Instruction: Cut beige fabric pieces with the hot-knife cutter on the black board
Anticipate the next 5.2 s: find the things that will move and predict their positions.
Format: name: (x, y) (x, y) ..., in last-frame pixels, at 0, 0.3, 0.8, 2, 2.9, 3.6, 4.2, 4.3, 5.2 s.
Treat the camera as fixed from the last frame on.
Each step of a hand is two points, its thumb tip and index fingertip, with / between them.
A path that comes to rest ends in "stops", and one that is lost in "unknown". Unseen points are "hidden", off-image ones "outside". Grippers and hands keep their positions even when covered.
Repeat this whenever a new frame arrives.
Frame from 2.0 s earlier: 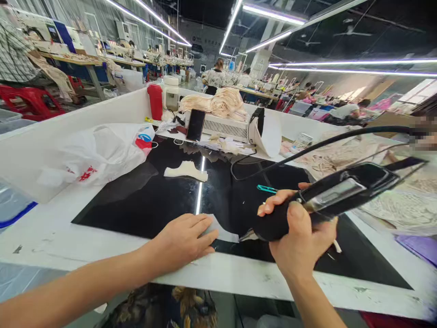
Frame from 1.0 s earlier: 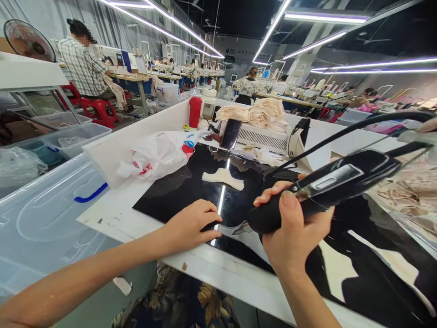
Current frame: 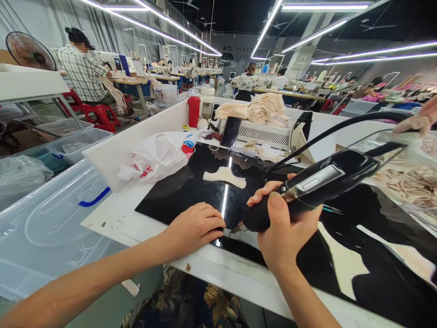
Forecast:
black hot-knife cutter: (311, 188) (310, 188) (300, 183) (316, 187) (345, 190) (365, 209) (339, 191) (339, 191) (336, 207)
thin translucent fabric piece: (244, 237) (245, 237) (241, 235) (249, 240) (258, 239) stops
left hand: (224, 233)/(225, 230) (220, 240)/(225, 235) (220, 243)/(225, 237) (219, 242)/(225, 239) (243, 248)/(259, 231) (247, 255)/(262, 229) (248, 261)/(264, 227) stops
right hand: (267, 189)/(292, 181) (267, 189)/(291, 180) (262, 185)/(283, 176) (273, 188)/(295, 179) (299, 190)/(323, 180) (319, 201)/(345, 189) (303, 186)/(328, 177) (303, 187)/(327, 177) (298, 203)/(319, 188)

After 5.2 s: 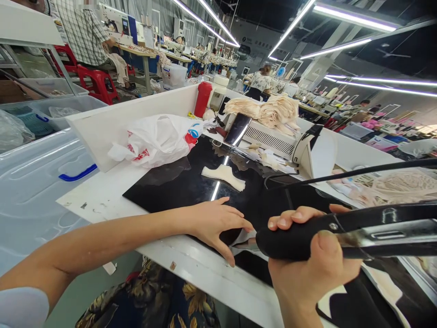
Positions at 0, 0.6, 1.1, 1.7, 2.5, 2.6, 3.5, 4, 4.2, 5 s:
black hot-knife cutter: (355, 235) (361, 236) (357, 233) (391, 235) (387, 215) (386, 210) (384, 226) (388, 230) (390, 232) (408, 235)
thin translucent fabric piece: (247, 242) (249, 242) (248, 242) (241, 229) (241, 226) (240, 226) (240, 233) (243, 236) (243, 236) (245, 239)
left hand: (233, 265)/(257, 235) (234, 265)/(255, 235) (233, 263)/(255, 237) (221, 208)/(220, 215) (222, 200)/(228, 207) (222, 203)/(229, 211) (236, 238)/(244, 238) (234, 266)/(249, 248) (233, 267)/(249, 247) (239, 264)/(259, 242)
right hand: (311, 223)/(335, 209) (318, 221)/(345, 209) (313, 217)/(340, 208) (340, 217)/(371, 213) (337, 201)/(362, 201) (334, 198)/(359, 199) (328, 213)/(351, 207) (330, 217)/(359, 212) (332, 217)/(360, 214) (346, 217)/(375, 219)

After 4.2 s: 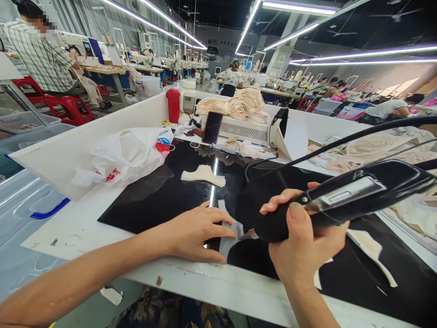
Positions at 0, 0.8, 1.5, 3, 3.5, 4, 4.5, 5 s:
black hot-knife cutter: (333, 200) (346, 199) (342, 205) (341, 223) (337, 218) (333, 221) (327, 225) (355, 215)
left hand: (224, 267)/(237, 242) (229, 262)/(245, 235) (229, 266)/(248, 244) (230, 274)/(248, 245) (227, 264)/(244, 241) (226, 262)/(243, 242) (227, 263)/(244, 240) (227, 239)/(227, 240)
right hand: (286, 197)/(312, 188) (297, 194)/(323, 190) (291, 202)/(318, 192) (293, 220)/(315, 201) (295, 217)/(316, 197) (286, 220)/(309, 200) (281, 220)/(307, 202) (312, 209)/(340, 197)

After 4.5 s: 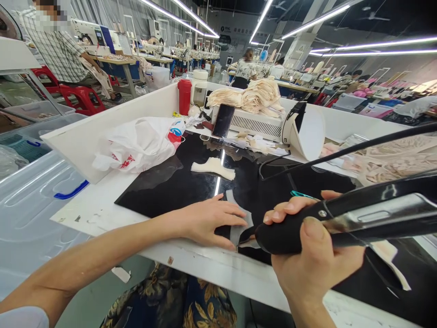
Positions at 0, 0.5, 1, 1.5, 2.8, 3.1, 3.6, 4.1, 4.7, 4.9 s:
black hot-knife cutter: (348, 217) (375, 210) (344, 193) (341, 202) (357, 202) (351, 203) (353, 213) (360, 217) (426, 205) (424, 206)
thin translucent fabric piece: (240, 221) (246, 222) (248, 231) (245, 230) (247, 226) (246, 226) (246, 228) stops
left hand: (234, 251)/(252, 230) (235, 228)/(234, 230) (235, 237)/(246, 234) (235, 239)/(245, 233) (231, 245)/(248, 242) (230, 245)/(248, 242) (230, 246)/(247, 241) (229, 244)/(245, 242) (237, 253)/(252, 242) (237, 253)/(251, 242)
right hand: (298, 210)/(326, 194) (330, 202)/(362, 192) (305, 189)/(334, 180) (301, 198)/(330, 187) (308, 198)/(336, 187) (304, 197)/(332, 187) (299, 206)/(324, 192) (299, 212)/(322, 194) (324, 196)/(352, 187) (320, 198)/(351, 189)

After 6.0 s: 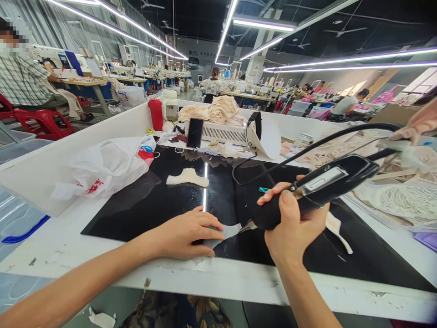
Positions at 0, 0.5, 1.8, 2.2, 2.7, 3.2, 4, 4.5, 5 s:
black hot-knife cutter: (313, 189) (310, 188) (306, 174) stops
thin translucent fabric piece: (224, 234) (224, 234) (211, 237) (200, 215) (193, 183) (192, 178) stops
left hand: (214, 258)/(228, 245) (214, 258)/(227, 244) (212, 222)/(213, 213) (204, 205)/(200, 209) (191, 179)/(191, 180) (187, 175)/(185, 175) (186, 175)/(184, 176) (241, 233)/(235, 237) (272, 255)/(270, 244)
right hand: (281, 188)/(300, 181) (278, 186)/(296, 183) (216, 223)/(219, 227) (210, 204)/(214, 202) (201, 181)/(202, 183) (197, 174)/(196, 177) (217, 236)/(213, 241) (291, 246)/(283, 244) (296, 242)/(286, 246)

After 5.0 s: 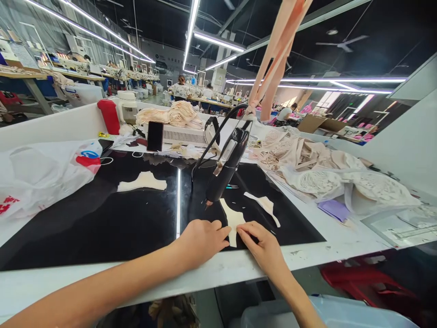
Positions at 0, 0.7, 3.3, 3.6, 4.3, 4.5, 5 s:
thin translucent fabric piece: (234, 220) (233, 221) (191, 259) (183, 262) (167, 248) (164, 248) (149, 264)
right hand: (240, 228)/(235, 233) (236, 222)/(236, 221) (194, 253)/(198, 252) unknown

